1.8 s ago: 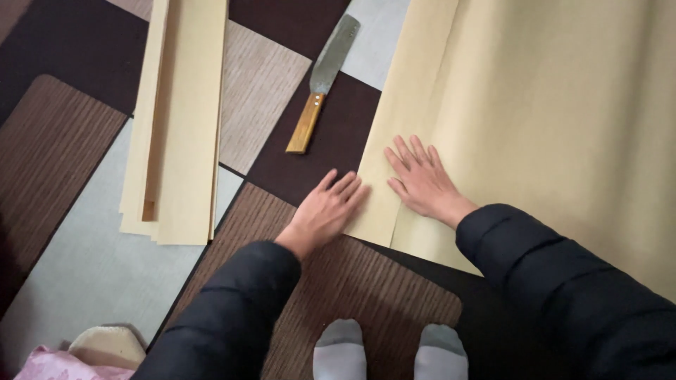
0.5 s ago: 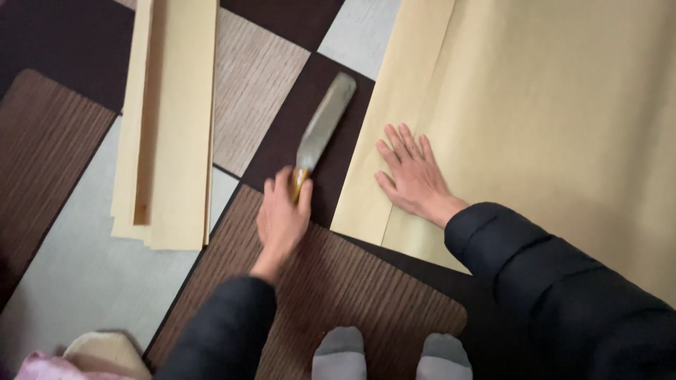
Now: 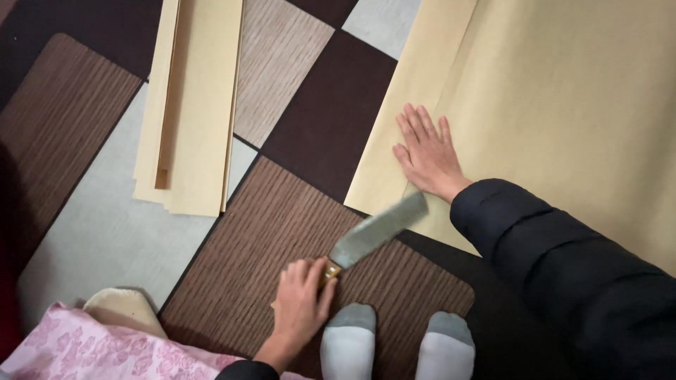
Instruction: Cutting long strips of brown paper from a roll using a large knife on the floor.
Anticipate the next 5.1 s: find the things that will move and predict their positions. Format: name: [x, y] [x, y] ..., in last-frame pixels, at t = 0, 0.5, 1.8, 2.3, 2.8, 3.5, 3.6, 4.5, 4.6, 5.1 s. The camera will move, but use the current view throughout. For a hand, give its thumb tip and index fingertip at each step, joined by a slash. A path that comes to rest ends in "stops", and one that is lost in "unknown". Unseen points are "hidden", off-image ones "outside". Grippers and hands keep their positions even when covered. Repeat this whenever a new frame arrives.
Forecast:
large knife with wooden handle: [349, 253] [350, 257] [334, 245] [327, 244] [327, 249] [332, 221] [330, 223] [336, 205] [336, 201] [345, 163]
left hand: [334, 281]/[324, 258] [339, 288]/[328, 265] [332, 277]/[317, 258] [326, 276]/[311, 256] [326, 281]/[311, 260] [330, 249]/[315, 230] [327, 253]/[313, 233] [331, 236]/[318, 215] [333, 231]/[319, 212] [345, 191]/[331, 174]
right hand: [399, 147]/[403, 115] [397, 153]/[403, 117] [390, 161]/[404, 120] [389, 162]/[404, 121] [389, 166]/[405, 124] [389, 167]/[407, 123] [389, 169]/[407, 124] [388, 178]/[405, 129] [388, 179]/[404, 130] [384, 181]/[402, 135]

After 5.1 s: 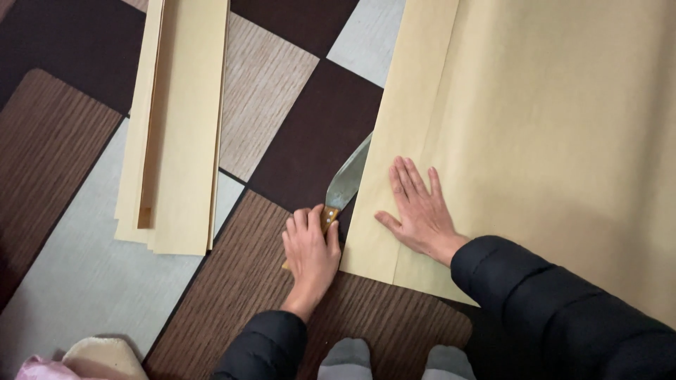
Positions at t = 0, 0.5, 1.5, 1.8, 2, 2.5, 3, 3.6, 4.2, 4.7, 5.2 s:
large knife with wooden handle: [337, 196] [342, 174] [341, 182] [344, 186] [344, 185] [354, 147] [363, 120] [369, 99] [381, 45] outside outside
left hand: [337, 225]/[323, 209] [371, 228]/[377, 210] [338, 205]/[323, 185] [343, 210]/[329, 194] [344, 209]/[330, 192] [356, 175]/[340, 158] [361, 149]/[347, 132] [368, 129]/[354, 112] [381, 80]/[365, 64] [388, 37]/[373, 20] [395, 14]/outside
right hand: [376, 214]/[392, 168] [377, 214]/[390, 170] [404, 101]/[414, 64] [408, 101]/[418, 63] [408, 100]/[419, 62] [405, 102]/[417, 64] [406, 104]/[420, 63] [405, 104]/[423, 62] [401, 106]/[420, 64] stops

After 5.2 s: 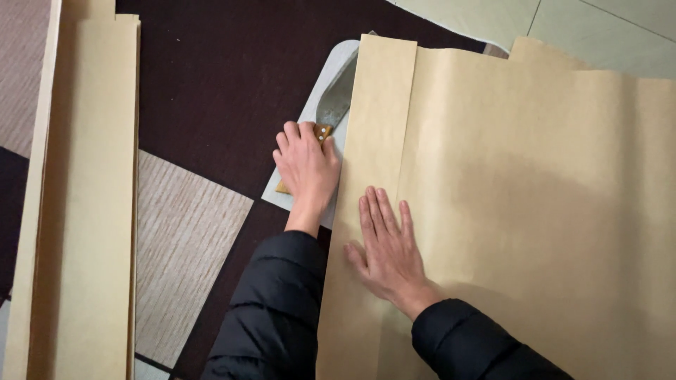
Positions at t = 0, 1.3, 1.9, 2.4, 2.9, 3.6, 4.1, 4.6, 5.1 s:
large knife with wooden handle: [331, 112] [276, 331] stops
long strip of brown paper: [364, 230] [381, 262] [380, 325] [291, 314] [171, 357] [139, 289] [70, 322] stops
large sheet of brown paper: [528, 237] [528, 237] [528, 237] [528, 237] [528, 237] [528, 237] [551, 263] [526, 244] [505, 224]
left hand: [331, 143]/[314, 130] outside outside outside outside outside outside outside/[306, 371] outside
right hand: [348, 246]/[363, 198] [398, 329]/[394, 302] outside/[408, 370] [313, 317]/[311, 293] [198, 359]/[193, 336] outside outside outside/[353, 378] outside/[350, 375]

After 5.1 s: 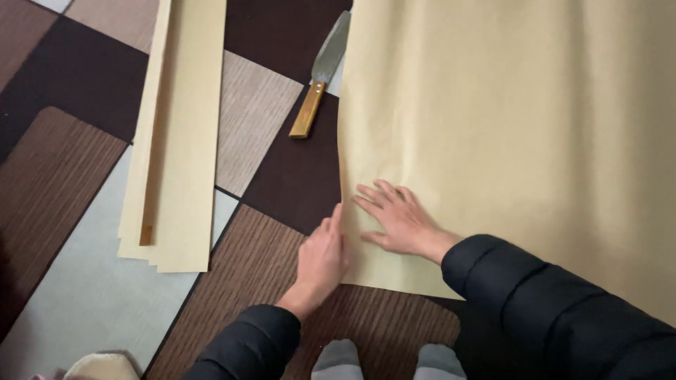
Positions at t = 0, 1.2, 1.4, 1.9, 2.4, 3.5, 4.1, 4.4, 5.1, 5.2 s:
large sheet of brown paper: [507, 142] [506, 132] [504, 135] [505, 136] [506, 139] [504, 140] [502, 131] [498, 128] [498, 134] [498, 135]
left hand: [340, 243]/[337, 206] [356, 237]/[363, 196] [355, 239]/[363, 198] [356, 242]/[363, 202] [356, 242]/[365, 204] [356, 243]/[364, 206] [355, 252]/[360, 215] [355, 252]/[360, 219] [348, 252]/[355, 218] [345, 254]/[353, 219]
right hand: [365, 237]/[357, 199] [387, 177]/[400, 188] [390, 173]/[404, 184] [396, 168]/[408, 179] [397, 169]/[410, 182] [396, 173]/[412, 183] [387, 182]/[391, 178] [366, 237]/[351, 214] [363, 188]/[351, 168] [356, 211]/[345, 192]

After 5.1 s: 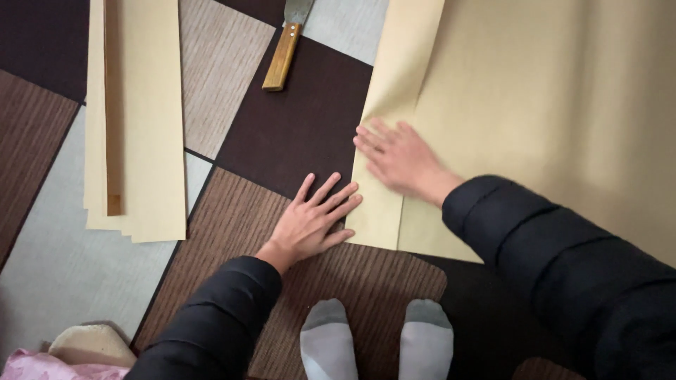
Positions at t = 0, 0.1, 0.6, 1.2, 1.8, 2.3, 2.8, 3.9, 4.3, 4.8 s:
large sheet of brown paper: [531, 106] [533, 107] [531, 111] [527, 113] [530, 107] [536, 103] [536, 96] [546, 119] [536, 124] [541, 118]
left hand: [353, 234]/[360, 197] [350, 235]/[358, 199] [345, 242]/[356, 205] [342, 239]/[355, 206] [338, 242]/[351, 222] [348, 231]/[354, 198] [347, 228]/[352, 195] [375, 120]/[381, 81] stops
right hand: [367, 162]/[354, 141] [360, 189]/[348, 167] [371, 162]/[356, 142] [359, 202]/[347, 176] [361, 200]/[346, 173] [367, 162]/[351, 138] [377, 77]/[373, 46] [385, 61]/[378, 31] [392, 32]/[385, 6] [378, 33]/outside

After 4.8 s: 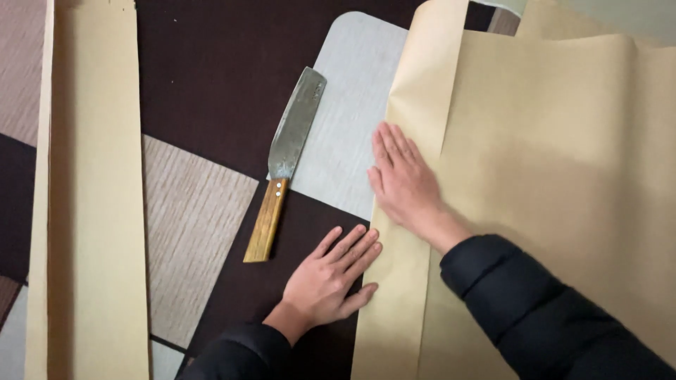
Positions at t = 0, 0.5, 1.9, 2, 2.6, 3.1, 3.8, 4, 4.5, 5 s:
large sheet of brown paper: [549, 216] [551, 207] [537, 200] stops
left hand: [373, 287]/[378, 241] [375, 282]/[381, 239] [374, 278]/[381, 234] [374, 279]/[381, 234] [368, 290]/[371, 246] outside/[353, 378] outside/[342, 377] outside outside outside
right hand: [372, 170]/[379, 132] [387, 83]/[398, 49] [378, 60]/[397, 22] [376, 63]/[396, 30] [342, 241]/[366, 197] [348, 238]/[359, 193] [350, 292]/[352, 251] [349, 292]/[353, 248] [350, 294]/[363, 247] [351, 299]/[364, 251]

